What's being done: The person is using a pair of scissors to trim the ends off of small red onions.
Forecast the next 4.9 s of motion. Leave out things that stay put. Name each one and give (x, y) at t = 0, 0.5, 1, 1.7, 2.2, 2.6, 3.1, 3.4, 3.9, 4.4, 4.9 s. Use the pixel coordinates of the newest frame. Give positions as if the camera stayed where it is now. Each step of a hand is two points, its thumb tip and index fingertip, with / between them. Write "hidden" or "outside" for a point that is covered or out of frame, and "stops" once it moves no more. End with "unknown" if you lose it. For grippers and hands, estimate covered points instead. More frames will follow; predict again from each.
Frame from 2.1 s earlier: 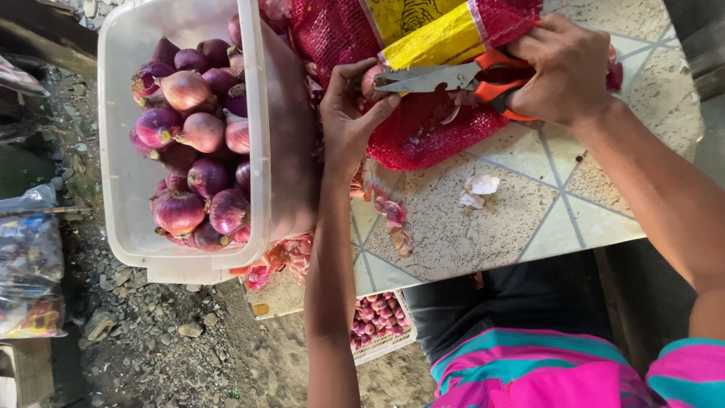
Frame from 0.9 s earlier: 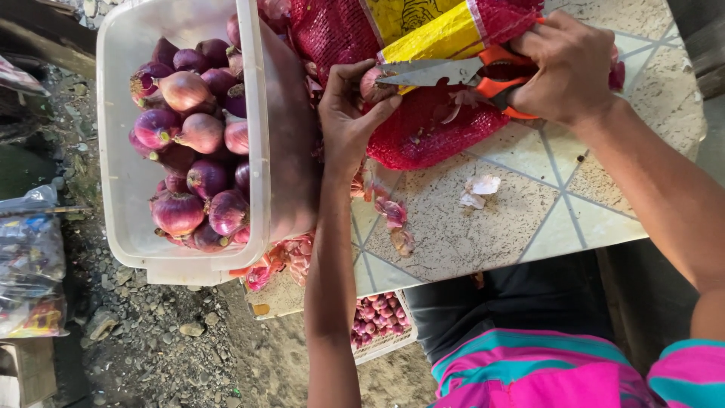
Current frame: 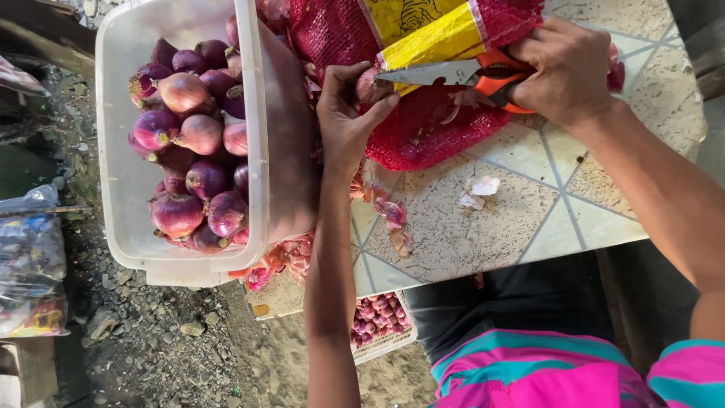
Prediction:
left hand: (395, 97)/(368, 73) (397, 96)/(366, 67) (381, 94)/(361, 57) (384, 87)/(361, 53) (403, 97)/(385, 58) (403, 95)/(388, 58) (404, 95)/(387, 57) (401, 92)/(380, 53) (403, 93)/(375, 56) (407, 97)/(377, 70) (406, 94)/(382, 62)
right hand: (488, 54)/(516, 70) (487, 60)/(505, 56) (489, 49)/(512, 62) (494, 58)/(508, 54) (488, 61)/(503, 56) (502, 58)/(514, 70) (494, 59)/(509, 55) (496, 54)/(515, 63) (505, 45)/(521, 60) (499, 55)/(514, 59) (512, 49)/(526, 67)

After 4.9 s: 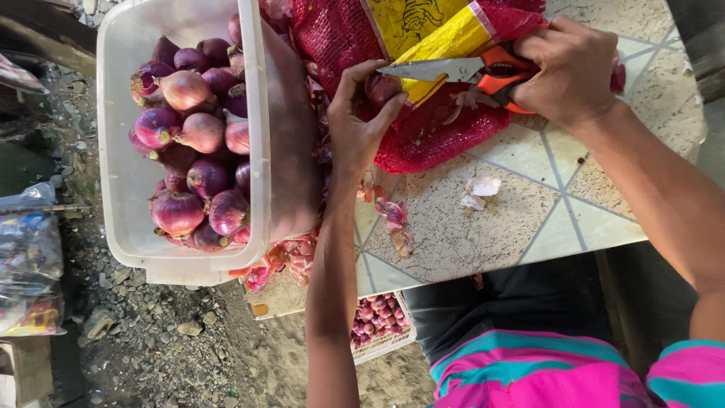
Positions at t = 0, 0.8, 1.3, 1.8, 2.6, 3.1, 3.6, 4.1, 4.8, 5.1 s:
small red onion: (382, 87) (380, 89) (376, 86) (356, 73) (380, 84) stops
left hand: (405, 94)/(382, 63) (405, 98)/(383, 64) (400, 92)/(374, 64) (355, 75)/(358, 45) (400, 95)/(375, 62) (405, 97)/(380, 58) stops
right hand: (511, 51)/(524, 69) (505, 53)/(522, 69) (518, 56)/(525, 64) (508, 44)/(523, 58) (509, 53)/(517, 53) (501, 58)/(514, 56) (497, 59)/(521, 66) (508, 60)/(522, 60) (505, 59)/(510, 55) (496, 51)/(518, 63)

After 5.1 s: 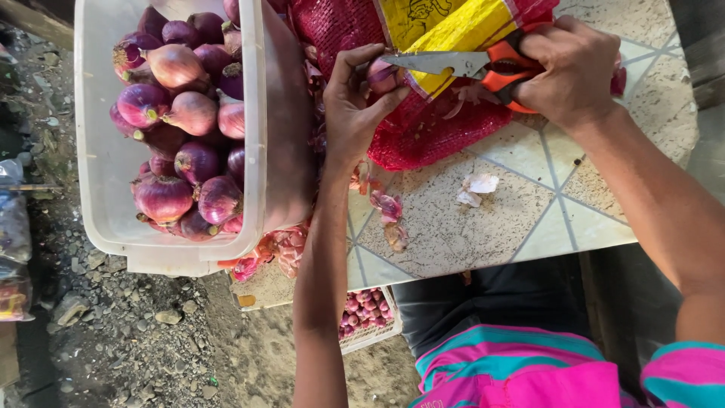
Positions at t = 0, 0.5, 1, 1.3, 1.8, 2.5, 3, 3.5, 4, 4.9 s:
small red onion: (384, 75) (383, 73) (385, 75) (385, 75) (383, 73) (381, 72) (383, 68) (368, 66) stops
left hand: (407, 91)/(382, 52) (406, 90)/(382, 51) (406, 91)/(383, 52) (406, 91)/(383, 52) (407, 90)/(384, 50) (400, 87)/(377, 49) (403, 85)/(376, 46) (391, 76)/(357, 47) stops
right hand: (500, 49)/(521, 63) (512, 54)/(522, 54) (511, 58)/(522, 61) (509, 47)/(525, 66) (509, 59)/(522, 58) (518, 48)/(528, 55) (521, 49)/(526, 46) (520, 54)/(521, 49) stops

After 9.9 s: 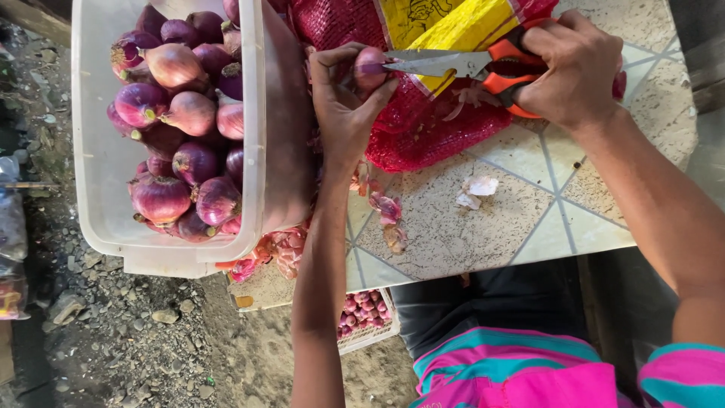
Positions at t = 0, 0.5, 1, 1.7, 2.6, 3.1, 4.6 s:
left hand: (396, 81)/(358, 53) (394, 80)/(354, 55) (384, 76)/(358, 41) (397, 86)/(378, 33) (402, 85)/(364, 56) (404, 82)/(367, 55) (395, 88)/(364, 60)

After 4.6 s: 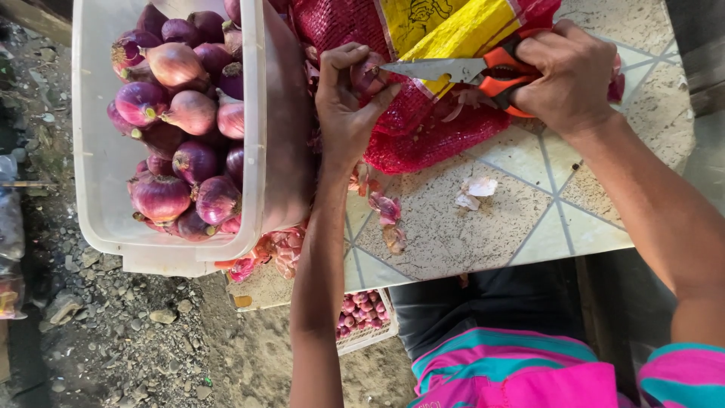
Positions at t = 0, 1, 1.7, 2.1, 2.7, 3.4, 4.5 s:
left hand: (396, 87)/(365, 60) (387, 98)/(380, 40) (384, 95)/(361, 59) (383, 92)/(362, 57) (377, 88)/(367, 40) (385, 80)/(360, 52) (392, 85)/(364, 51)

